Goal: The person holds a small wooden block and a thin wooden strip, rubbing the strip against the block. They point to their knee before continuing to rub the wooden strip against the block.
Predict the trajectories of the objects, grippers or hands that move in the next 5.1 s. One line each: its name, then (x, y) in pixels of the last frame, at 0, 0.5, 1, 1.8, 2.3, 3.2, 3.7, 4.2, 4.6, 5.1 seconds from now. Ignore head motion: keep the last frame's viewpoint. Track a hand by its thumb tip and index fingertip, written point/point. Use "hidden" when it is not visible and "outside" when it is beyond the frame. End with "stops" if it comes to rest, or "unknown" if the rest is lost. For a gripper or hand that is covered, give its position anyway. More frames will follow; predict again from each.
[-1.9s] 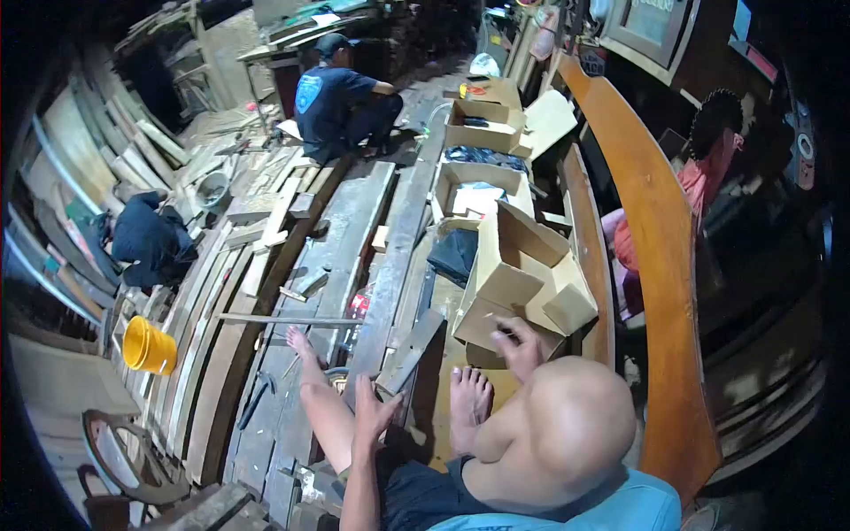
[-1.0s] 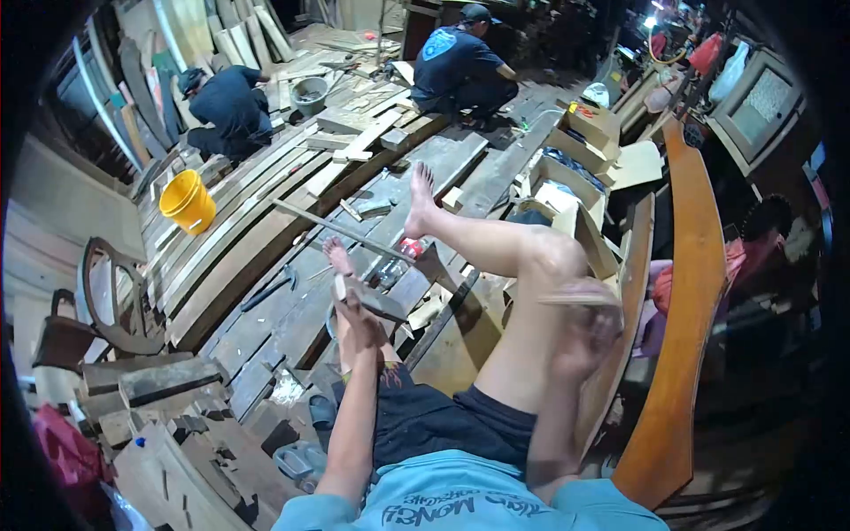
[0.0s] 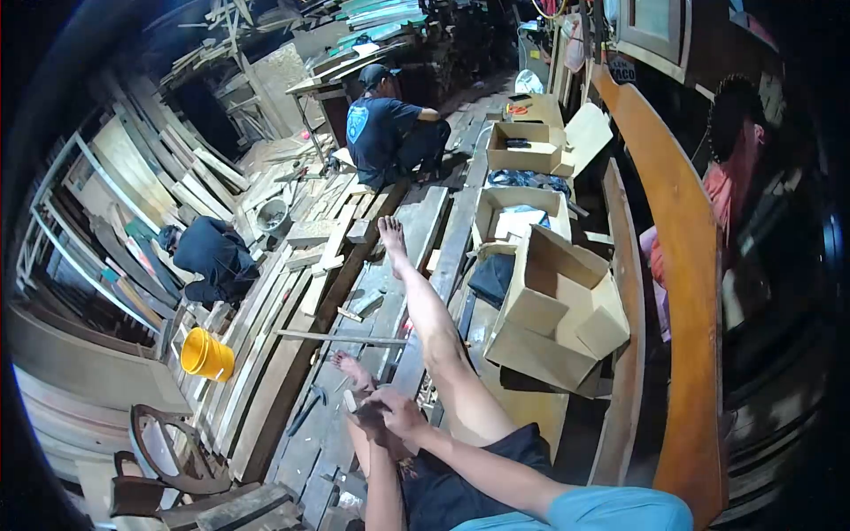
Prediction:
small wooden block: (356, 405) (364, 398) (361, 401) (356, 403) (355, 398) (371, 387) stops
thin wooden strip: (373, 410) (385, 406) (382, 405) (384, 407) (386, 397) stops
left hand: (357, 401)/(369, 398) (373, 384)/(379, 380) (354, 395)/(368, 385) (360, 400)/(365, 392) (365, 391)/(368, 384) (373, 387)/(371, 391) (368, 390)/(369, 392) (368, 390)/(374, 393) stops
right hand: (383, 408)/(371, 398) (389, 405)/(385, 400) (389, 400)/(383, 394) (391, 410)/(382, 403) (390, 403)/(385, 392) (387, 403)/(380, 395) (386, 398)/(380, 393) (390, 394)/(384, 390) stops

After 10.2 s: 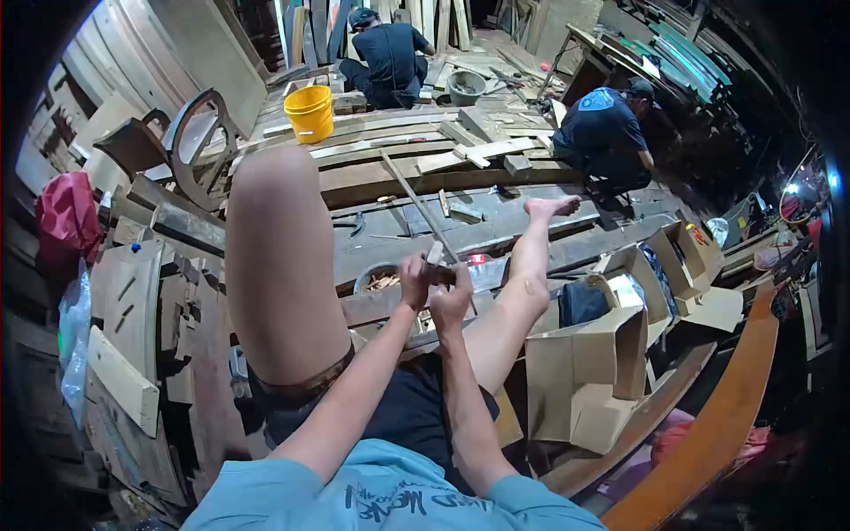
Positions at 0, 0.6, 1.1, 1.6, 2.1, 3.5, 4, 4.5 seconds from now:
small wooden block: (434, 259) (442, 261) (439, 259) (441, 261) (473, 274) hidden (465, 275) (469, 278)
thin wooden strip: (442, 273) (448, 274) (444, 274) (447, 275) (499, 278) (329, 271) (314, 265) (319, 236)
left hand: (433, 263)/(431, 259) (434, 263)/(431, 257) (434, 258)/(429, 258) (430, 257)/(437, 263) (454, 268)/(460, 270) (443, 272)/(450, 273) (434, 272)/(441, 273) (433, 273)/(440, 274)
right hand: (444, 279)/(447, 273) (443, 281)/(446, 273) (444, 284)/(445, 274) (443, 279)/(446, 275) (504, 275)/(525, 256) (353, 289)/(311, 220) (337, 285)/(296, 220) (326, 259)/(314, 194)

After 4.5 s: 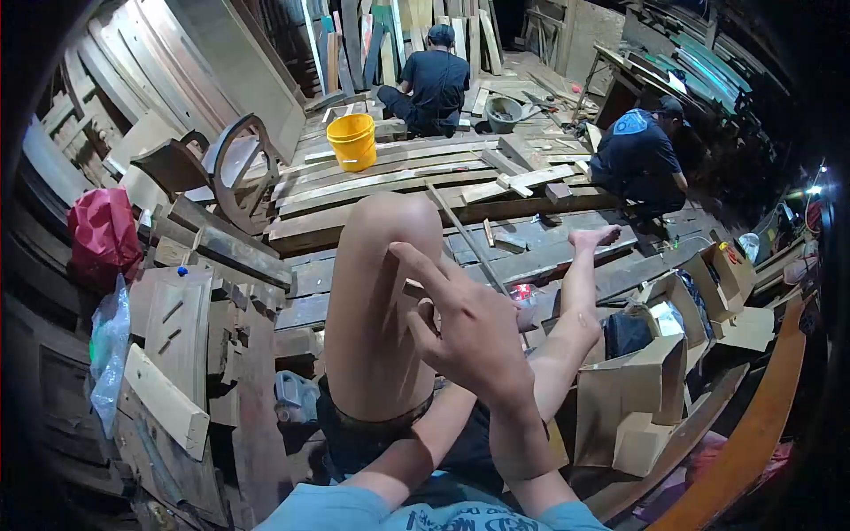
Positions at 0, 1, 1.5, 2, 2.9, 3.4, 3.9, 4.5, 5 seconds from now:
small wooden block: (526, 313) (523, 314) (528, 318) (529, 315) (533, 312) (534, 314) (537, 310) (509, 308) (504, 299)
thin wooden strip: (414, 288) (422, 307) hidden hidden (416, 295) (425, 297) (419, 301) (534, 301) (522, 306)
left hand: (492, 309)/(498, 310) (494, 308)/(500, 311) (504, 309)/(508, 312) (514, 308)/(517, 305) (513, 308)/(518, 310) (513, 303)/(517, 309) (510, 300)/(516, 305) (498, 298)/(509, 302) (489, 292)/(500, 298)
right hand: (420, 309)/(409, 247) (431, 330)/(408, 262) (431, 303)/(416, 244) (417, 308)/(421, 254) (419, 311)/(418, 265) (430, 312)/(429, 238) (421, 313)/(410, 246) (547, 298)/(546, 281) (516, 312)/(524, 300)

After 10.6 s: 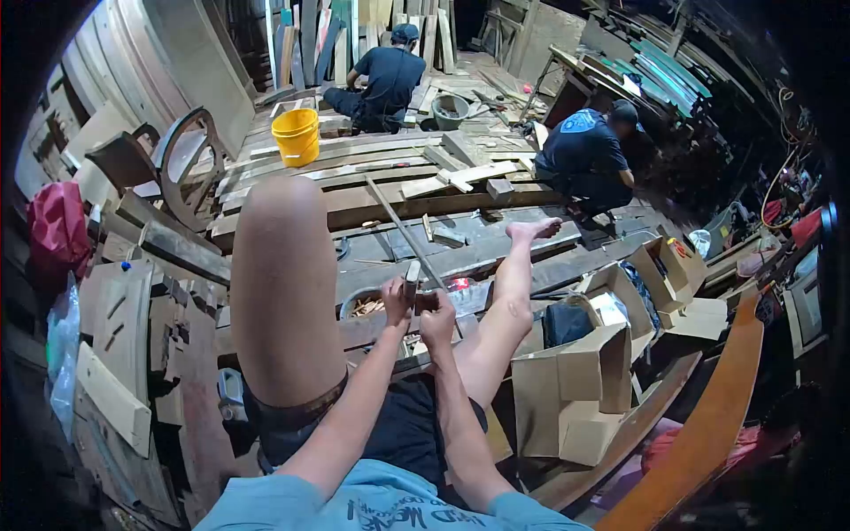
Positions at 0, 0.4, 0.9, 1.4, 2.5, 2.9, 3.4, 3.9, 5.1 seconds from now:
thin wooden strip: (428, 300) (434, 298) (434, 298) (454, 297) (441, 289) (453, 294) (450, 295) (447, 300) (445, 302)
right hand: (429, 308)/(425, 298) (427, 304)/(433, 300) (429, 299)/(432, 298) (458, 301)/(468, 284) (447, 292)/(451, 281) (453, 294)/(462, 282) (439, 293)/(442, 286) (435, 293)/(438, 292) (428, 296)/(431, 297)

